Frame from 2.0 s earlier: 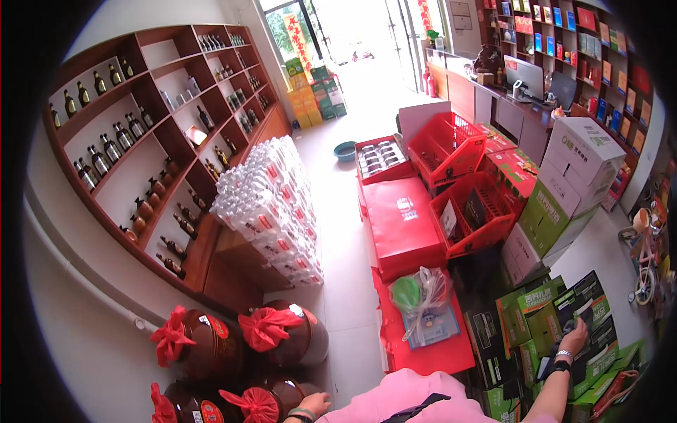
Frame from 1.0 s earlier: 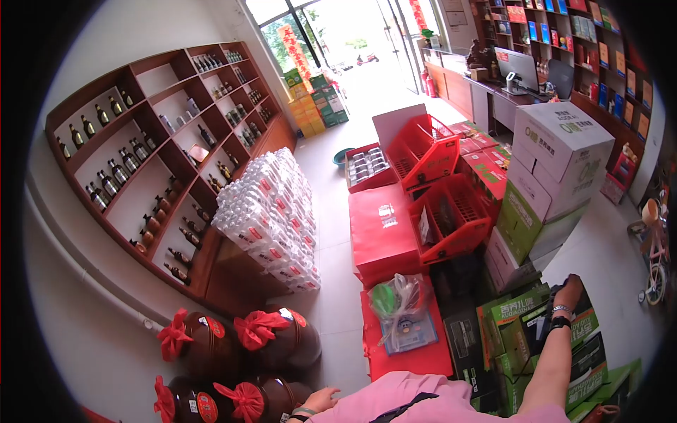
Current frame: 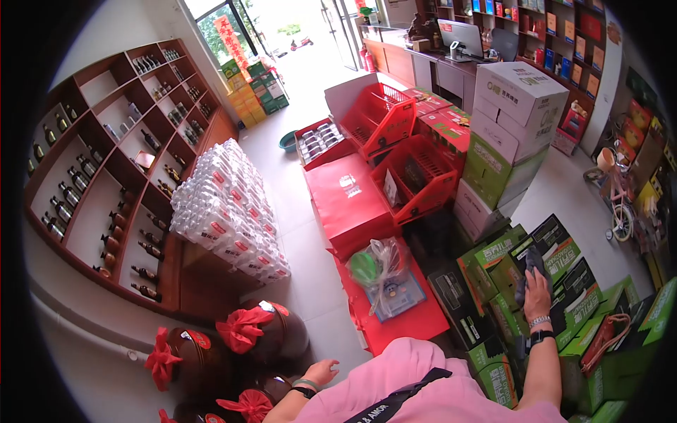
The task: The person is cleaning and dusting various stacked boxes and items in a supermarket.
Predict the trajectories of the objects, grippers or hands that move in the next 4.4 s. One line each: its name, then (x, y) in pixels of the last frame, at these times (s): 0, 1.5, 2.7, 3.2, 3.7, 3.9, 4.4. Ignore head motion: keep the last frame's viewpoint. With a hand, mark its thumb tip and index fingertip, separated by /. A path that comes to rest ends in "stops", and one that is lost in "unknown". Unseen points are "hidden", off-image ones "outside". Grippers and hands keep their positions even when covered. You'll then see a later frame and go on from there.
gray cleaning cloth: (531, 266) (516, 251) (536, 277) (516, 250) (501, 245) (499, 246) (471, 271)
left hand: (338, 371)/(337, 364) (353, 387)/(351, 379) (285, 331)/(286, 334) (308, 346)/(311, 347) (314, 364)/(318, 364) (313, 370)/(317, 371) (301, 388)/(297, 380)
right hand: (528, 289)/(528, 271) (509, 266)/(501, 254) (530, 296)/(527, 286) (506, 259)/(501, 251) (494, 254)/(490, 249) (493, 254)/(490, 250) (477, 269)/(469, 265)

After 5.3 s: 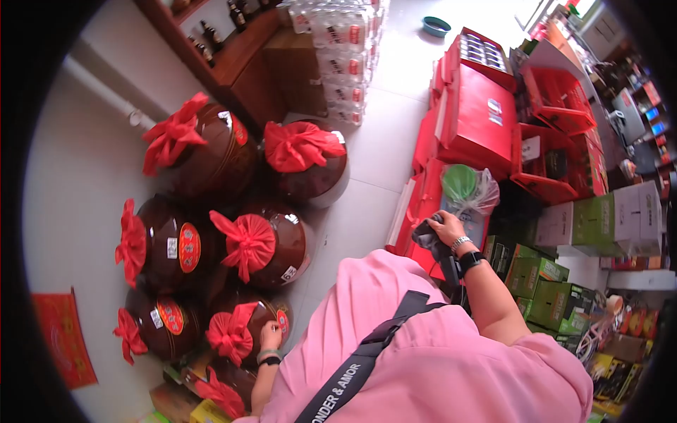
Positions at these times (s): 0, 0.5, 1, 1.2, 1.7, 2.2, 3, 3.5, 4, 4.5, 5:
gray cleaning cloth: (429, 234) (418, 191) (453, 151) (457, 157) (467, 161) (451, 81) (435, 34) (450, 53) (459, 92) outside outside
left hand: (279, 328)/(277, 324) (283, 282)/(278, 273) (322, 134)/(306, 100) (337, 107)/(326, 74) (358, 69)/(366, 67) (351, 47)/(354, 47) (326, 25)/(318, 27) (324, 5)/(327, 10) outside outside outside
right hand: (429, 221)/(434, 217) (421, 187)/(422, 180) (457, 146)/(457, 143) (461, 151)/(461, 148) (472, 156)/(474, 155) (455, 78)/(456, 77) (435, 30)/(432, 29) (450, 49)/(449, 48) (460, 90)/(460, 91) outside outside

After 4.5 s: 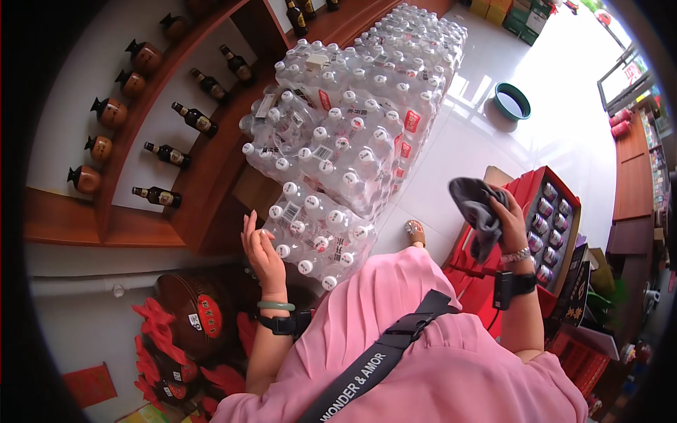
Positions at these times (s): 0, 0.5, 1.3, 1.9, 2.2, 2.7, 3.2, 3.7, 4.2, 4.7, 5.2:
gray cleaning cloth: (477, 209) (325, 148) (422, 67) (469, 85) (467, 57) (434, 39) (484, 61) (442, 38) (444, 43) (459, 18) (434, 33)
left hand: (262, 234)/(267, 231) (286, 218)/(292, 226) (344, 157)/(338, 151) (379, 122)/(370, 103) (379, 120)/(369, 100) (377, 120)/(367, 100) (375, 115)/(365, 99) (365, 105)/(347, 94) (426, 29)/(412, 19) stops
right hand: (492, 198)/(488, 187) (349, 180)/(328, 165) (443, 83)/(426, 68) (479, 98)/(466, 89) (477, 65)/(466, 47) (446, 53)/(432, 40) (492, 63)/(481, 55) (450, 43)/(438, 34) (452, 51)/(445, 50) (461, 18)/(456, 12) (445, 38)/(436, 37)

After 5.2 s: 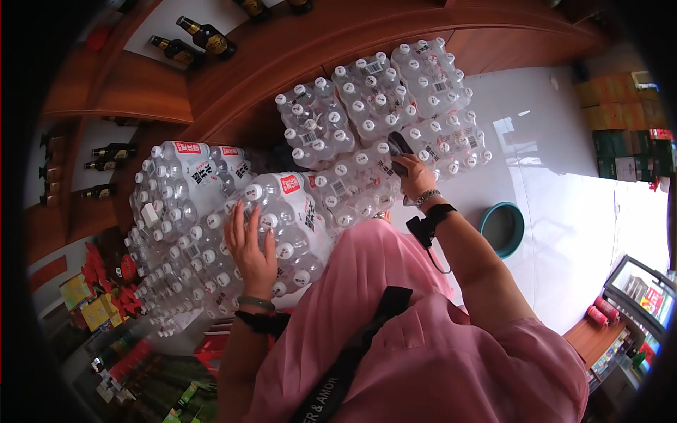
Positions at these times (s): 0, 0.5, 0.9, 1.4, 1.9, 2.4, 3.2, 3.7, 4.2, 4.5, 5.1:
gray cleaning cloth: (400, 152) (406, 95) (359, 128) (324, 123) (350, 180) (355, 221) (253, 294) (231, 275) (321, 295) (459, 293) (537, 311)
left hand: (269, 232)/(256, 208) (269, 233)/(256, 208) (267, 232)/(254, 208) (265, 233)/(254, 209) (266, 233)/(254, 211) (267, 239)/(251, 220) (225, 299)/(208, 287) (226, 302)/(210, 288) (227, 299)/(214, 284) (243, 293)/(227, 280) (500, 313)/(509, 283)
right hand: (406, 173)/(394, 161) (403, 104)/(403, 86) (358, 134)/(352, 116) (335, 144)/(324, 138) (363, 195)/(345, 186) (367, 224)/(342, 206) (281, 313)/(254, 306) (247, 287)/(228, 277) (336, 313)/(318, 307) (465, 302)/(459, 286) (538, 318)/(552, 290)

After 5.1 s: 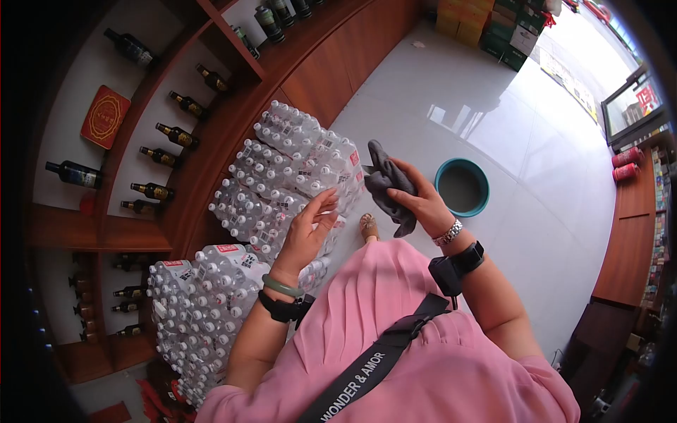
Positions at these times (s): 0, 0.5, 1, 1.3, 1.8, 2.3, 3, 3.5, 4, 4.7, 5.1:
gray cleaning cloth: (388, 187) (341, 120) (302, 144) (284, 206) (275, 324) (198, 332) (207, 358) outside outside outside outside
left hand: (336, 215)/(332, 191) (329, 121)/(327, 111) (278, 151)/(276, 152) (259, 241)/(263, 247) (256, 363)/(259, 360) (268, 394)/(263, 386) outside outside outside outside outside
right hand: (389, 191)/(388, 161) (361, 124)/(344, 102) (300, 132)/(304, 138) (302, 188)/(288, 182) (266, 289)/(262, 290) (169, 323)/(171, 314) (212, 363)/(208, 365) outside outside outside outside

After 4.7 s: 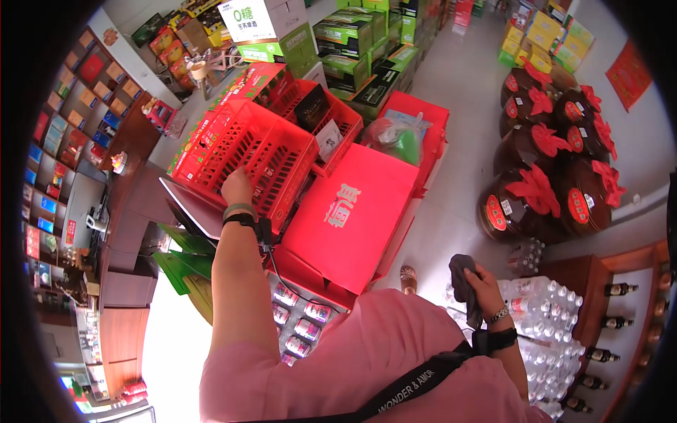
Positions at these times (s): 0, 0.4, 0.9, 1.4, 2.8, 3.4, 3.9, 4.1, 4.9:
gray cleaning cloth: (464, 283) (463, 215) (405, 209) (439, 218) (426, 205) (314, 198) (360, 192) (368, 184) (381, 143)
red plastic shopping basket: (250, 161) (282, 133) (350, 139) (375, 187) (371, 205) (365, 206) (378, 208) (390, 205) (385, 216)
left hand: (247, 172)/(244, 171) (264, 139)/(258, 140) (364, 191)/(366, 185) (388, 237)/(392, 227) (367, 271)/(371, 258) (373, 271)/(374, 262) (386, 270)/(386, 264) (391, 267)/(390, 264) (399, 271)/(398, 265)
right hand: (466, 270)/(459, 265) (462, 200)/(452, 198) (380, 242)/(375, 239) (428, 239)/(417, 233) (433, 218)/(424, 220) (317, 202)/(302, 186) (337, 180)/(319, 185) (361, 172)/(347, 171) (393, 147)/(384, 144)

